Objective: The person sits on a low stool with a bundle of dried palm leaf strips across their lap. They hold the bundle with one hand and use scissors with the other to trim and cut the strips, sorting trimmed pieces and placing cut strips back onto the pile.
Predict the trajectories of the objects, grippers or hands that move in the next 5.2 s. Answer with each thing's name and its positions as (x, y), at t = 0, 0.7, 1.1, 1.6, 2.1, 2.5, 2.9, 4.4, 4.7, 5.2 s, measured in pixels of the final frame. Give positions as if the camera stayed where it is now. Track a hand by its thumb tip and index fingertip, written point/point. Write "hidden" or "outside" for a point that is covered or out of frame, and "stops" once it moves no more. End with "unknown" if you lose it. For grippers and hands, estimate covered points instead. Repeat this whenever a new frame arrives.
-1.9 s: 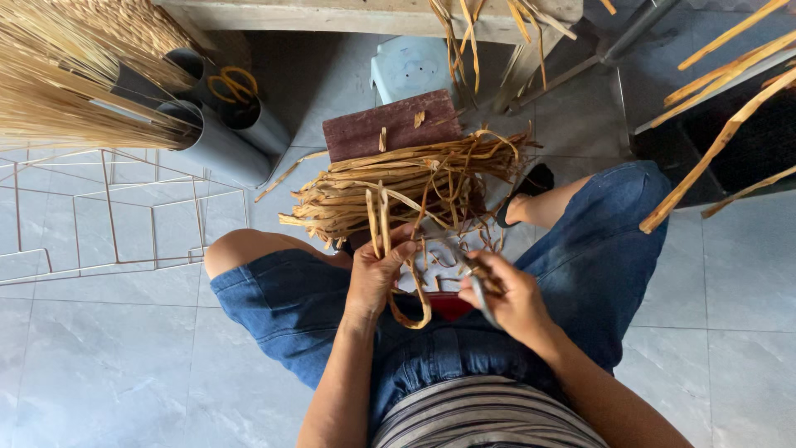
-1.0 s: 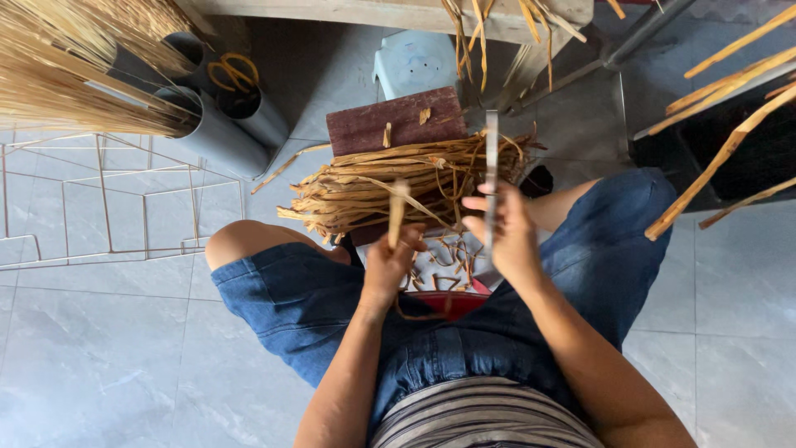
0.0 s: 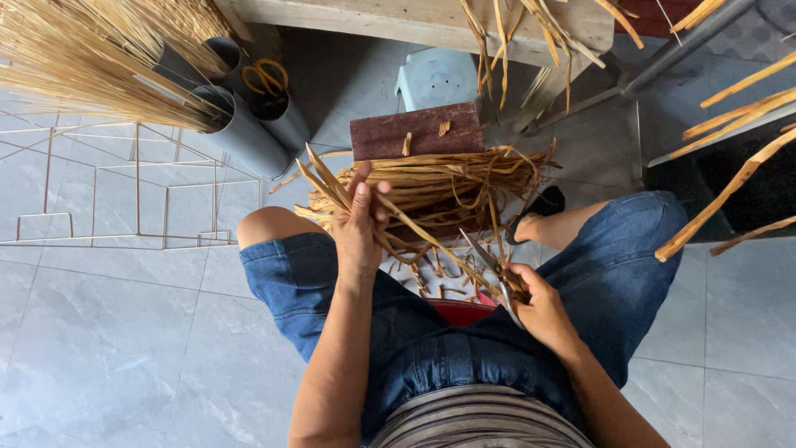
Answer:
large metal scissors: (499, 273) (505, 252) (477, 260) (497, 254) (493, 250) (481, 235) (450, 267) (490, 270) (462, 283) (412, 270)
bunch of long dried palm strips: (379, 230) (399, 267) (401, 272) (385, 274) (318, 318) (294, 368) (332, 320) (225, 209) (218, 207) (240, 189)
left hand: (362, 184)/(368, 162) (412, 237)/(425, 224) (423, 258)/(434, 251) (399, 255)/(411, 251) (253, 309)/(282, 289) (95, 390)/(74, 414) (313, 254)/(310, 248) (97, 201)/(69, 155) (72, 201)/(41, 161) (93, 186)/(66, 136)
right hand: (496, 295)/(501, 266) (497, 291)/(505, 250) (482, 303)/(485, 250) (490, 292)/(489, 268) (487, 263)/(482, 259) (478, 249)/(465, 243) (446, 299)/(459, 261) (497, 300)/(476, 277) (462, 308)/(445, 286) (429, 283)/(407, 283)

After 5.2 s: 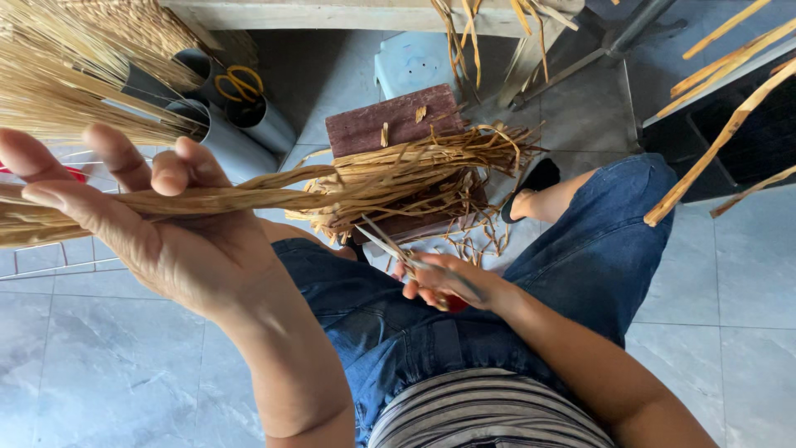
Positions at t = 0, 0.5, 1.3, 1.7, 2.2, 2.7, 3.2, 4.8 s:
large metal scissors: (407, 260) (394, 237) (480, 246) (517, 240) (516, 239) (527, 235) (503, 249) (616, 220)
bunch of long dried palm strips: (211, 202) (223, 233) (166, 269) (262, 272) (264, 274) (261, 279) (306, 284) outside
left hand: (56, 217)/(28, 170) (17, 251)/(22, 193) outside/(1, 307) (68, 271)/(58, 246) (80, 275)/(86, 249) (89, 274)/(101, 256) (250, 228)/(241, 216) outside
right hand: (423, 271)/(404, 274) (408, 225)/(379, 251) (465, 270)/(474, 239) (495, 271)/(525, 239) (495, 265)/(527, 231) (504, 258)/(539, 224) (491, 267)/(516, 233) (588, 231)/(602, 209)

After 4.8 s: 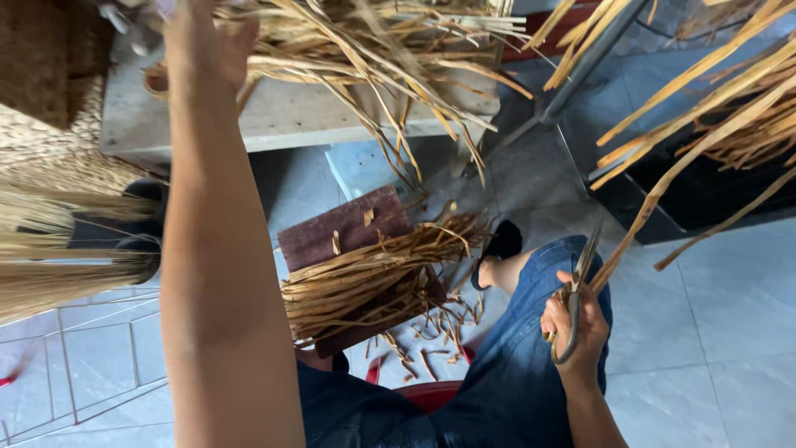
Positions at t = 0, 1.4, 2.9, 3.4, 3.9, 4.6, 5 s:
large metal scissors: (576, 289) (577, 264) (532, 276) (533, 271) (487, 299) (448, 314) (454, 310)
small bunch of uneven palm strips: hidden hidden hidden (378, 235) (375, 243) (405, 260) (424, 267)
left hand: outside (357, 299)/(354, 293) (389, 275)/(375, 256) (389, 258)/(377, 248) (380, 253)/(395, 241) (402, 263)/(415, 266) (421, 284)/(429, 271)
right hand: (551, 302)/(560, 278) (550, 278)/(560, 258) (513, 295)/(532, 267) (513, 289)/(533, 261) (476, 328)/(490, 291) (439, 347)/(446, 303) (443, 341)/(451, 300)

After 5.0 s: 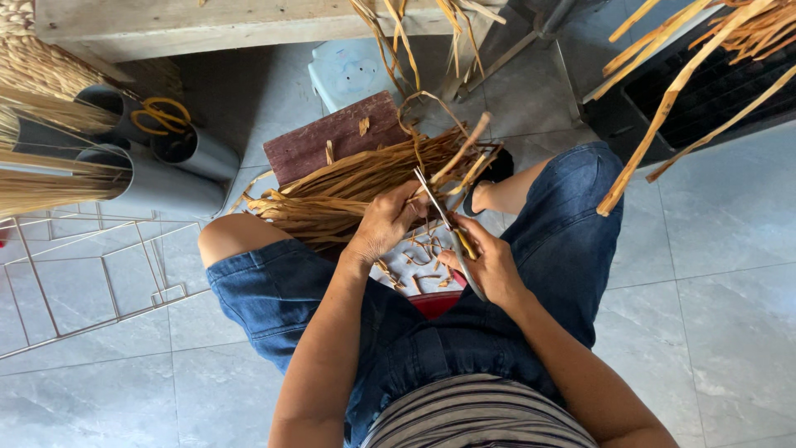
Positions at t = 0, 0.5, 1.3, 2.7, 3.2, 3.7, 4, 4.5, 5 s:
large metal scissors: (451, 228) (509, 219) (466, 230) (501, 221) (466, 244) (476, 238) (520, 224) (453, 234) (467, 230)
small bunch of uneven palm strips: (420, 187) (408, 184) (410, 196) (409, 197) (402, 191) (400, 193) (415, 202) (418, 231) (416, 228)
left hand: (417, 203)/(425, 190) (408, 192)/(413, 185) (418, 203)/(421, 197) (404, 204)/(408, 197) (396, 192)/(403, 182) (399, 190)/(408, 181) (420, 210)/(425, 184) (401, 226)/(419, 220) (405, 224)/(424, 221)
right hand: (440, 258)/(448, 218) (487, 243)/(498, 211) (453, 263)/(469, 221) (483, 244)/(486, 224) (449, 267)/(453, 237) (460, 258)/(462, 239) (500, 237)/(501, 222) (455, 256)/(443, 241) (454, 248)/(474, 218)

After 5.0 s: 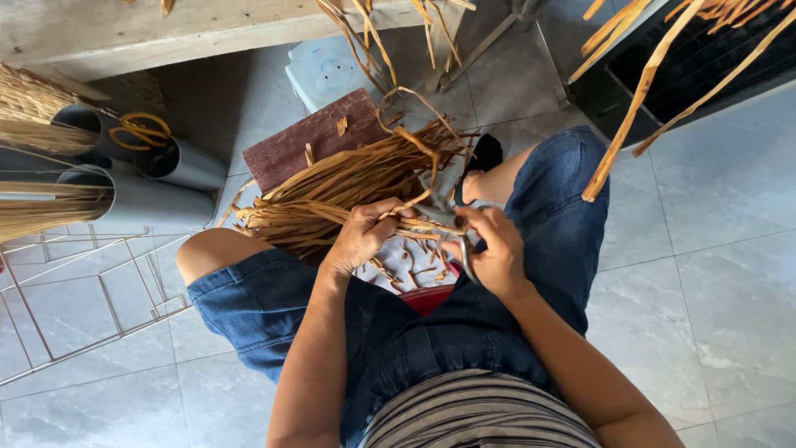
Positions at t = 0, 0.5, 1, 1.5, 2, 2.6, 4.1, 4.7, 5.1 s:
large metal scissors: (455, 223) (492, 216) (549, 187) (652, 144) (560, 95) (594, 124) (488, 201) (498, 202) (453, 239)
single crooked palm strip: (432, 168) (473, 148) (533, 118) (601, 75) (459, 39) (428, 67) hidden hidden hidden
left hand: (393, 220)/(412, 217) (395, 217)/(410, 206) (412, 235)/(416, 208) (415, 240)/(417, 192) (419, 146)/(370, 74) (260, 122)/(255, 116) (397, 145)/(380, 106) (394, 206)/(397, 200) (365, 176)/(374, 166)
right hand: (444, 241)/(461, 210) (469, 233)/(497, 203) (523, 203)/(530, 183) (605, 182)/(617, 154) (516, 170)/(514, 105) (601, 145)/(568, 133) (497, 208)/(476, 207) (507, 216)/(481, 202) (449, 273)/(449, 233)

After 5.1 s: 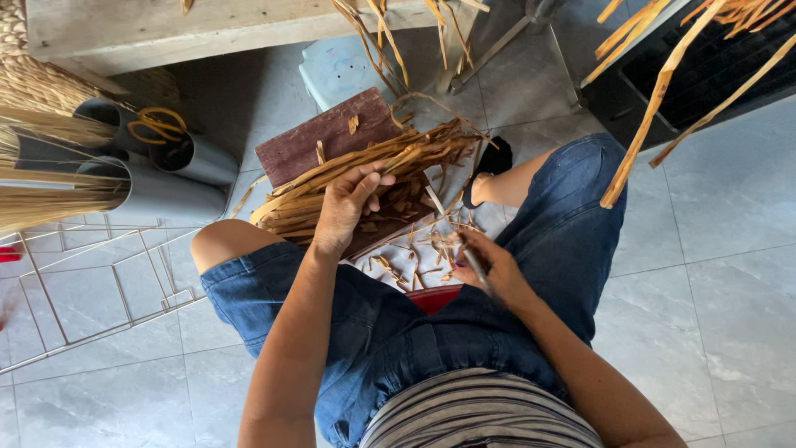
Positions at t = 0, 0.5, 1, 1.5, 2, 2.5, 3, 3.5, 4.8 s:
large metal scissors: (460, 240) (461, 226) (452, 240) (480, 231) (468, 226) (479, 227) (435, 239) (438, 238) (463, 194)
thin folded palm strip: (392, 164) (412, 188) (397, 173) (415, 195) (402, 193) hidden hidden hidden hidden
left hand: (375, 175)/(384, 165) (398, 189)/(407, 187) (386, 179)/(392, 186) (407, 195)/(414, 198) (389, 185)/(397, 191) (416, 196)/(415, 178) (385, 186)/(372, 152) (360, 147)/(362, 150) (362, 165)/(370, 166)
right hand: (455, 274)/(456, 234) (449, 253)/(459, 216) (445, 270)/(453, 231) (468, 246)/(465, 230) (474, 237)/(455, 227) (461, 245)/(467, 217) (416, 251)/(426, 224) (422, 248)/(429, 226) (446, 223)/(455, 187)

